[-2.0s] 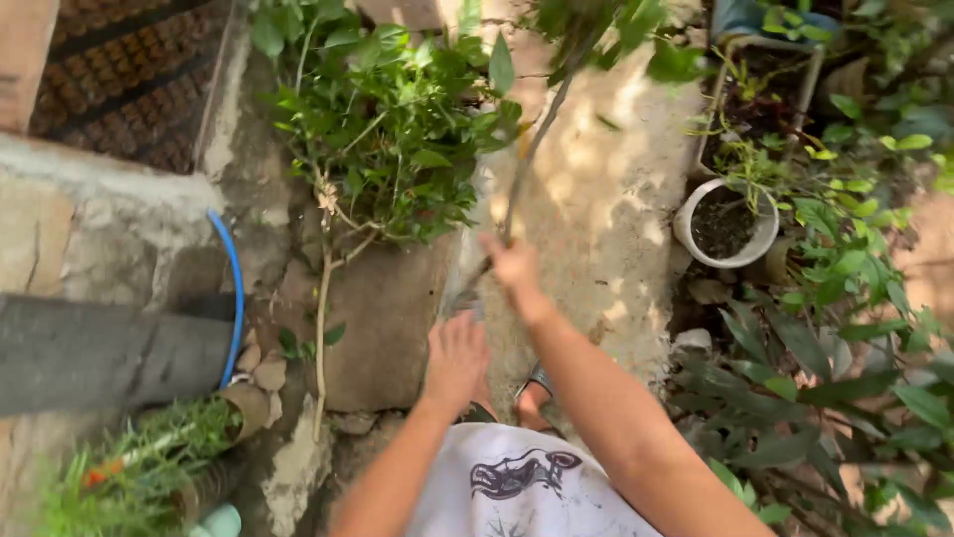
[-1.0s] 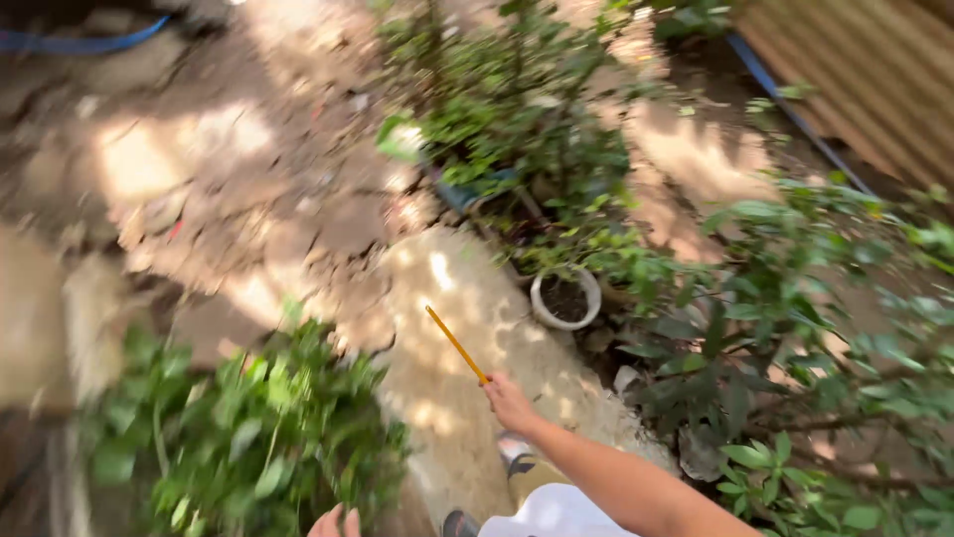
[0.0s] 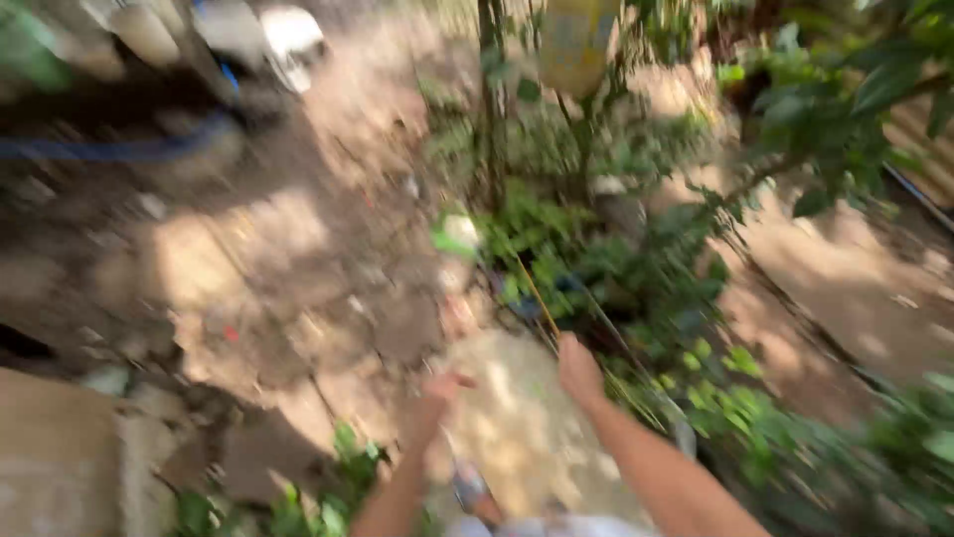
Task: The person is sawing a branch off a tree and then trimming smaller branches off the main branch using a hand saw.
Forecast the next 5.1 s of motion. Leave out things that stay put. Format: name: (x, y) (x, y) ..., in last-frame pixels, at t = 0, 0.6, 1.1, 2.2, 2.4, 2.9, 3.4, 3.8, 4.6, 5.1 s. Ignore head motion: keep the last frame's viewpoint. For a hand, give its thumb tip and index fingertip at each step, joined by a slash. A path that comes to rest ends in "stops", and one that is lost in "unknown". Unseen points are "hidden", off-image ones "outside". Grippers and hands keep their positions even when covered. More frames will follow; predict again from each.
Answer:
yellow hand saw blade: (540, 301) (502, 125) outside outside outside outside outside outside outside outside
left hand: (455, 377)/(469, 371) (423, 122)/(409, 103) outside outside outside outside outside outside outside outside
right hand: (551, 337)/(551, 333) (509, 182)/(508, 171) outside outside outside outside outside outside outside outside

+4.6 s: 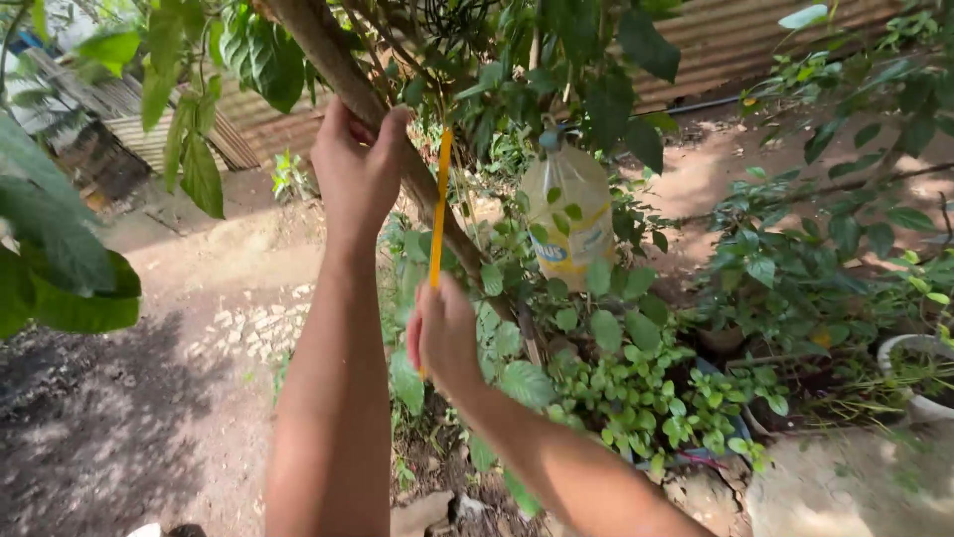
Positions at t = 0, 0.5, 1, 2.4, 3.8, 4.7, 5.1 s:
yellow hand saw blade: (438, 224) (440, 210) (460, 218) (444, 178) (456, 360) (427, 127) (426, 171)
left hand: (399, 105)/(378, 114) (400, 107)/(370, 105) (428, 223)/(400, 197) (376, 63)/(346, 67) (372, 61)/(350, 59) (398, 89)/(354, 79) (387, 87)/(340, 82)
right hand: (431, 262)/(421, 282) (438, 281)/(423, 293) (469, 266)/(458, 271) (445, 247)/(435, 262) (478, 440)/(469, 447) (447, 184)/(442, 197) (440, 231)/(441, 237)

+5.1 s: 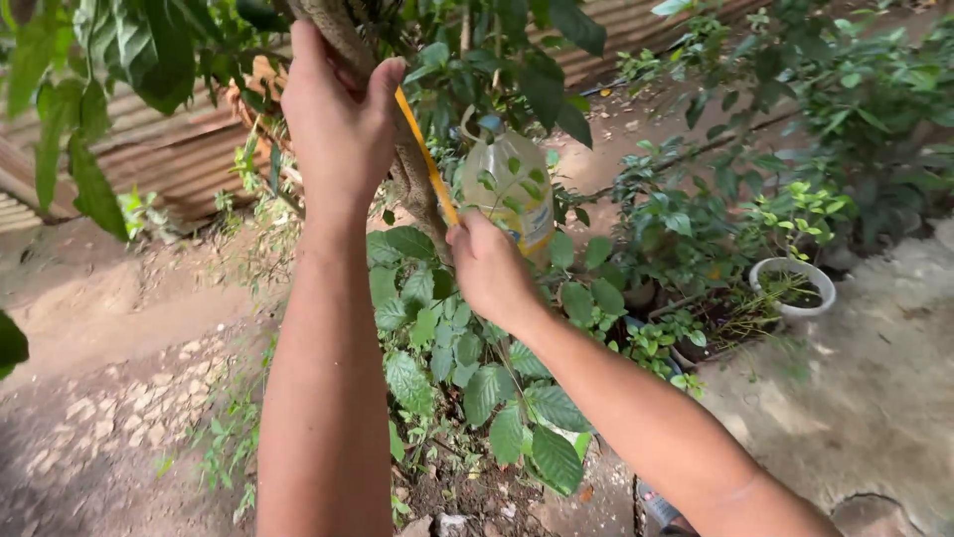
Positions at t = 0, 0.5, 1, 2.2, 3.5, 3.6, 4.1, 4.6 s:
yellow hand saw blade: (428, 161) (410, 130) (408, 154) (421, 183) (413, 163) (406, 149) (425, 198) (415, 171)
left hand: (397, 64)/(345, 61) (389, 70)/(339, 49) (373, 69)/(322, 50) (377, 70)/(324, 60) (379, 73)/(324, 55) (376, 70)/(323, 51) (376, 61)/(320, 41) (370, 68)/(307, 38)
right hand: (455, 223)/(450, 230) (437, 203)/(438, 216) (423, 210)/(429, 219) (441, 241)/(442, 255) (430, 212)/(437, 223) (429, 215)/(436, 227) (445, 252)/(445, 263) (433, 221)/(434, 241)

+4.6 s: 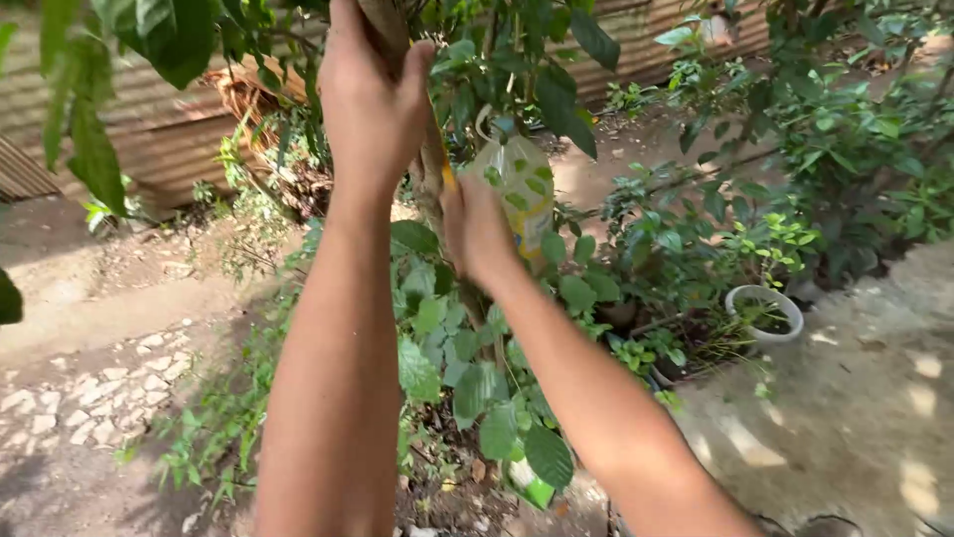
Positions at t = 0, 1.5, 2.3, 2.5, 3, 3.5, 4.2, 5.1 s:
yellow hand saw blade: (441, 152) (449, 149) (450, 153) (459, 187) (450, 161) (515, 104) (457, 123) (459, 123)
left hand: (423, 34)/outside (435, 33)/outside (439, 35)/outside (433, 32)/outside (430, 35)/(386, 13) (430, 33)/outside (440, 26)/outside (438, 23)/(412, 17)
right hand: (454, 204)/(453, 225) (459, 182)/(450, 202) (459, 192)/(457, 218) (470, 242)/(468, 263) (465, 228)/(458, 246) (552, 190)/(536, 201) (456, 176)/(440, 184) (449, 196)/(428, 210)

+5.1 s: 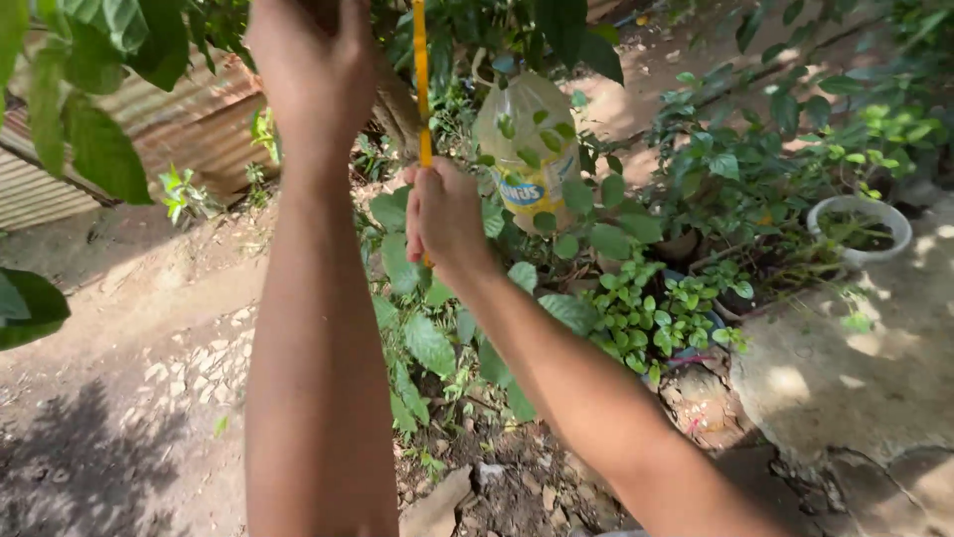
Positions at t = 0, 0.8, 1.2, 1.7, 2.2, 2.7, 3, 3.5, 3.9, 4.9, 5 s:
yellow hand saw blade: (422, 97) (448, 115) (409, 66) (415, 138) (440, 205) (396, 66) (391, 64) (397, 147) (412, 92) (460, 193) (453, 112)
left hand: outside (348, 6)/outside (356, 2)/outside outside outside outside outside outside (358, 3)/outside outside outside
right hand: (425, 182)/(406, 200) (466, 187)/(453, 172) (429, 150)/(426, 108) (427, 221)/(433, 168) (475, 301)/(473, 241) (409, 135)/(421, 83) (404, 128)/(406, 86) (416, 223)/(417, 174) (422, 173)/(421, 130) (484, 288)/(483, 242) (463, 207)/(450, 201)

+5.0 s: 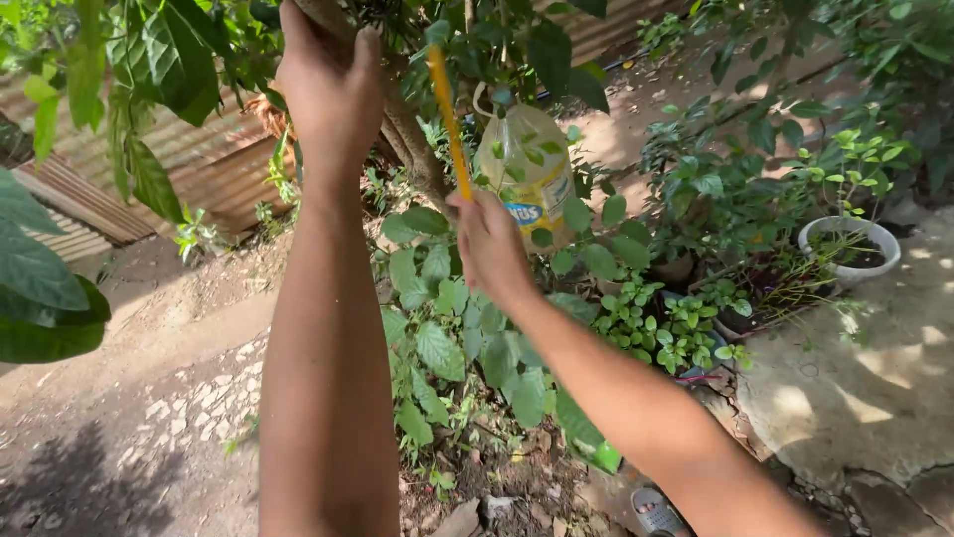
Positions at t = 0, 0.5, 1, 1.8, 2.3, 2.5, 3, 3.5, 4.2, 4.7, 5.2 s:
yellow hand saw blade: (452, 131) (410, 136) (464, 232) (417, 125) (417, 179) (423, 252) (410, 126) (410, 178) (465, 319) (419, 110) (408, 127)
left hand: (368, 30)/(327, 10) (356, 40)/(320, 29) (368, 35)/(330, 19) (360, 44)/(323, 37) (350, 46)/(338, 65) (343, 43)/(330, 60) (347, 35)/(334, 49) (347, 44)/(337, 62) (342, 30)/(331, 41) (363, 23)/(343, 23) (361, 26)/(351, 40)
right hand: (462, 214)/(451, 210) (437, 213)/(429, 234) (494, 299)/(484, 317) (435, 159)/(429, 178) (427, 211)/(418, 235) (437, 342)/(427, 358) (431, 183)/(420, 203) (410, 247)/(401, 262) (497, 385)/(491, 391) (441, 169)/(429, 190) (417, 199)/(407, 223)

